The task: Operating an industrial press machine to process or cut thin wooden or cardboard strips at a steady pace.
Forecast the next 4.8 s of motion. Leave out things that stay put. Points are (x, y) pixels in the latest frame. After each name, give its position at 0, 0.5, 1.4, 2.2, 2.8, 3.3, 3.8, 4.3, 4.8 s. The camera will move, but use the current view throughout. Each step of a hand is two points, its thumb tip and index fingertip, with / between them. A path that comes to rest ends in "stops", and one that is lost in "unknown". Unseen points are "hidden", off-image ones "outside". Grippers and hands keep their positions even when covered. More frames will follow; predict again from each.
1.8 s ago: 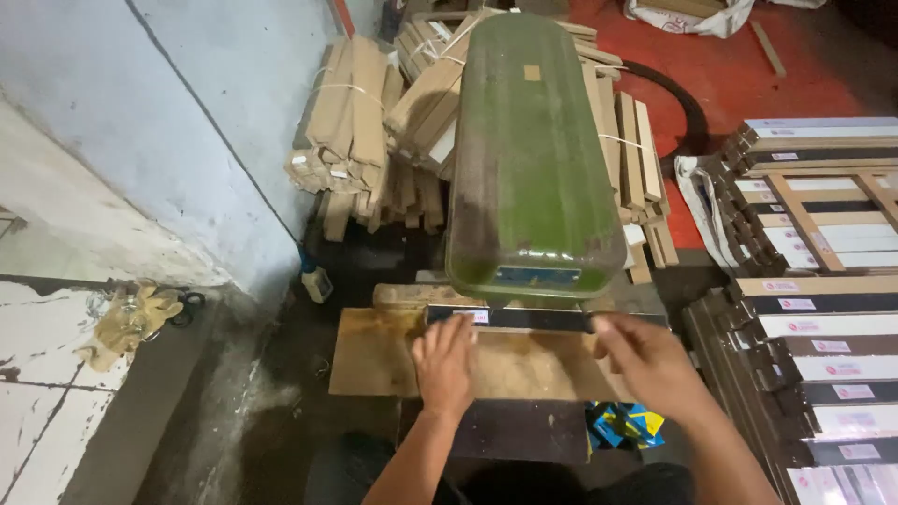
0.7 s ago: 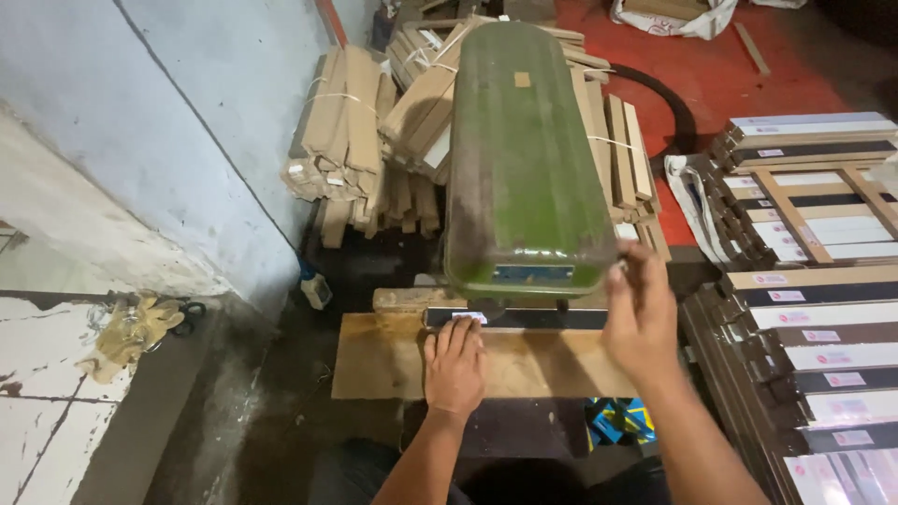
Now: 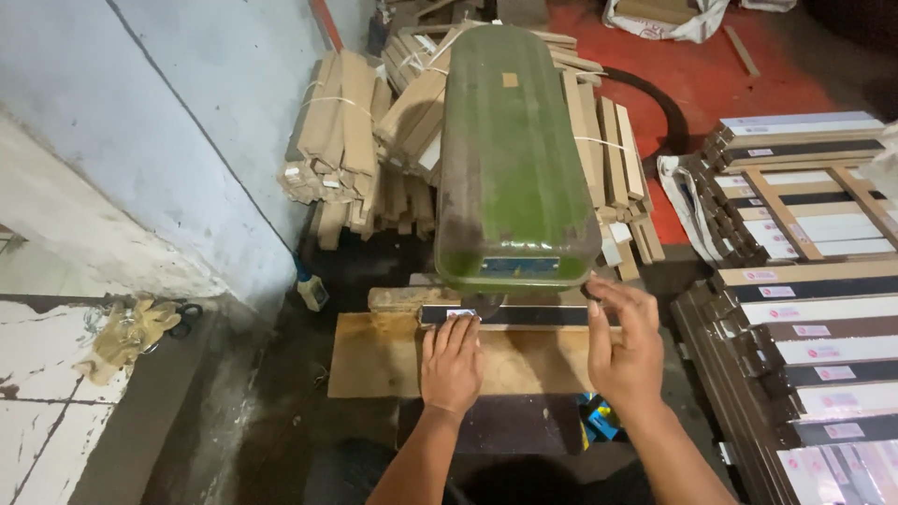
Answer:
black-faced bundle of wooden strips: (540, 316) (540, 314) (542, 317) (583, 321) stops
press feed handle with black knobs: (589, 289) (604, 238) (575, 309) (576, 312) (576, 312) (571, 312) (584, 272) (601, 220) (590, 287)
left hand: (476, 345)/(477, 319) (477, 342)/(478, 321) (473, 341)/(476, 320) (467, 319)/(473, 320) stops
right hand: (593, 310)/(590, 290) (607, 231)/(606, 224) (599, 316)/(584, 321) (705, 330)/(706, 333) (697, 325)/(704, 326) (578, 312)/(578, 353) (572, 223)/(558, 230) (606, 236)/(595, 200) (591, 319)/(590, 288)

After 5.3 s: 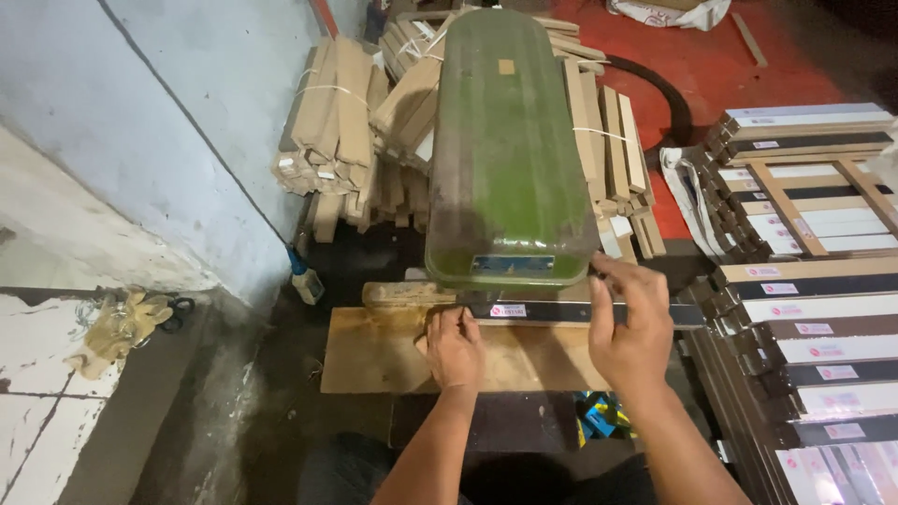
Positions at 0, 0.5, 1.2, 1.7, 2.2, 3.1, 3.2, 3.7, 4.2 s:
black-faced bundle of wooden strips: (579, 313) (583, 311) (584, 314) (583, 314) (458, 321) (427, 314) stops
press feed handle with black knobs: (593, 269) (600, 217) (581, 273) (566, 308) (566, 308) (566, 308) (566, 308) (570, 310) (577, 306)
left hand: (465, 310)/(463, 315) (465, 314)/(460, 316) (465, 318)/(461, 315) (463, 317)/(464, 315) (338, 322)/(348, 330) (362, 314)/(353, 299) (427, 319)/(422, 307) (470, 327)/(465, 316) (468, 326)/(465, 318)
right hand: (600, 280)/(594, 265) (599, 202)/(599, 201) (578, 279)/(570, 280) (702, 323)/(702, 323) (587, 336)/(587, 327) (545, 321)/(546, 320) (543, 318)/(545, 319) (600, 303)/(570, 339) (556, 294)/(564, 288)

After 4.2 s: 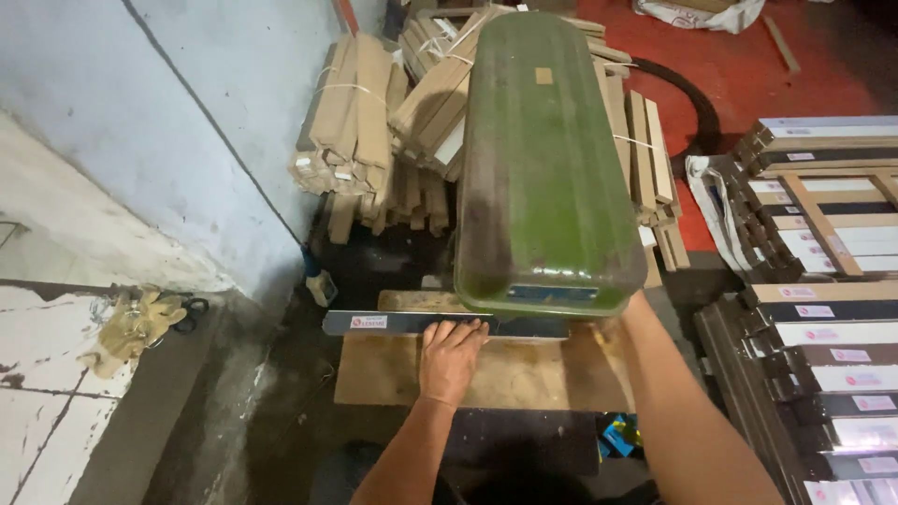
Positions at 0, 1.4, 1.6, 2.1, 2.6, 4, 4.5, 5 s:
black-faced bundle of wooden strips: (445, 324) (446, 322) (446, 322) (448, 322) (448, 323) (395, 321) stops
press feed handle with black knobs: (603, 323) (621, 310) (637, 297) (633, 259) (625, 250) (600, 323) (602, 326) (621, 318)
left hand: (489, 338)/(486, 329) (487, 339)/(486, 324) (487, 338)/(485, 325) (489, 338)/(486, 324) (484, 338)/(486, 323) (302, 323)/(265, 318) (487, 357)/(482, 328) (477, 354)/(481, 323)
right hand: (582, 310)/(589, 302) (625, 328)/(625, 313) (634, 302)/(633, 289) (636, 205)/(639, 198) (605, 242)/(613, 207) (521, 332)/(518, 331) (617, 332)/(591, 348) (583, 272)/(574, 297)

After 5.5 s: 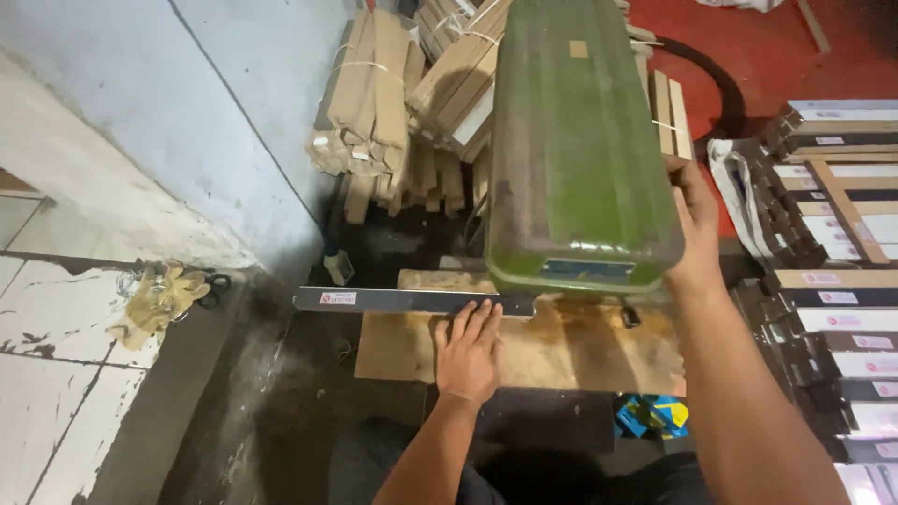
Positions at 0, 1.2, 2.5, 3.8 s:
black-faced bundle of wooden strips: (414, 302) (418, 306) (420, 308) (589, 323)
press feed handle with black knobs: (665, 231) (659, 280) (620, 304) (611, 301)
right hand: (667, 184)/(644, 170) (671, 292)/(664, 281) (622, 299)/(622, 297) (717, 330)/(724, 332)

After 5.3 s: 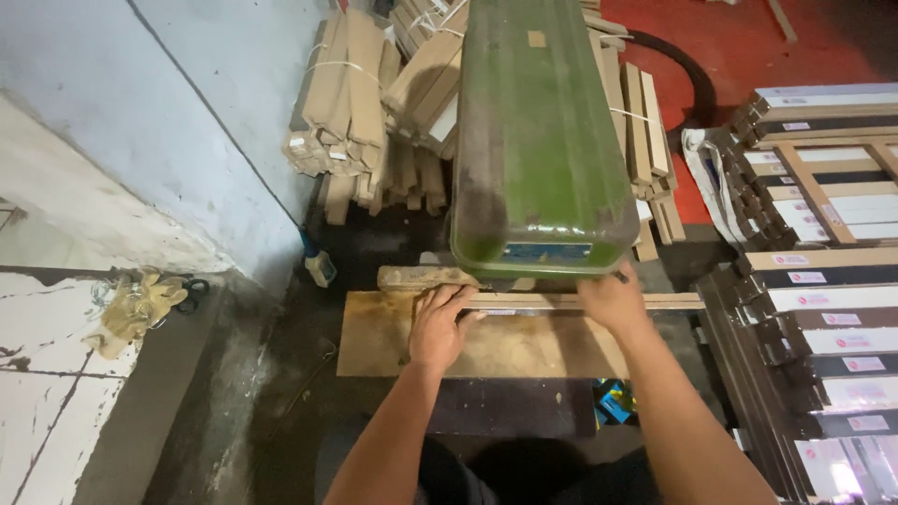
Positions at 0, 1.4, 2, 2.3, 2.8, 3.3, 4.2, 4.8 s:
black-faced bundle of wooden strips: (575, 303) (573, 298) (571, 296) (566, 294) (447, 314) (420, 303) stops
press feed handle with black knobs: (617, 275) (585, 294) (595, 294) (594, 292) (594, 292) (594, 292) (597, 297) (611, 278)
left hand: (478, 313)/(474, 289) (473, 309)/(471, 288) (473, 307)/(471, 286) (474, 307)/(468, 284) (351, 315)/(341, 288) (485, 319)/(479, 289) (488, 310)/(480, 291) (486, 310)/(481, 290)
right hand: (578, 278)/(576, 284) (587, 299)/(589, 306) (615, 295)/(596, 296) (678, 314)/(677, 286) (555, 336)/(561, 313) (518, 318)/(537, 292) (618, 296)/(598, 308) (580, 291)/(586, 304)

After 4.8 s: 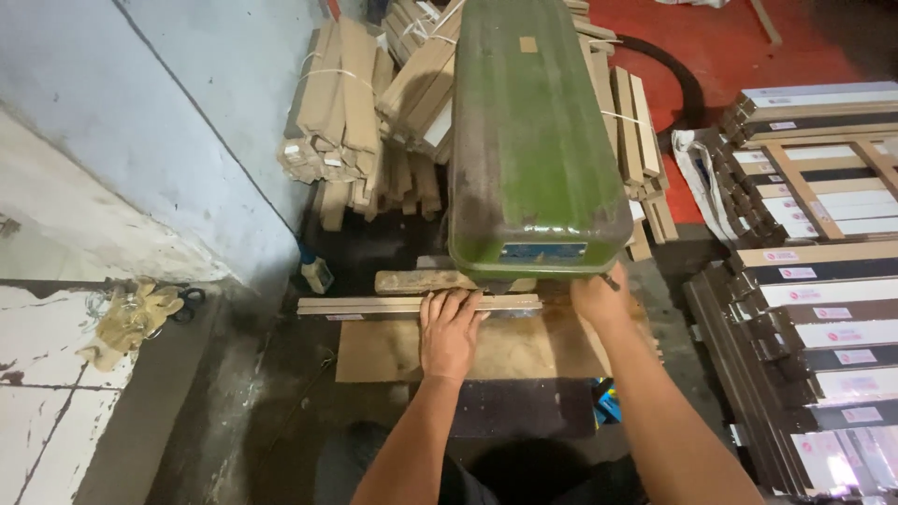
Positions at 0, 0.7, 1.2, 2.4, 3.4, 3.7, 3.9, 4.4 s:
black-faced bundle of wooden strips: (418, 306) (418, 301) (420, 301) (438, 360) outside outside outside outside
press feed handle with black knobs: (608, 279) (587, 301) (603, 285) (594, 256) hidden hidden hidden hidden
left hand: (484, 313)/(480, 293) (488, 308)/(484, 290) (484, 306)/(481, 291) (439, 373)/(461, 344) outside outside outside outside
right hand: (577, 292)/(583, 305) (592, 298)/(586, 309) (572, 280)/(578, 298) (568, 435)/(558, 407) outside outside outside outside

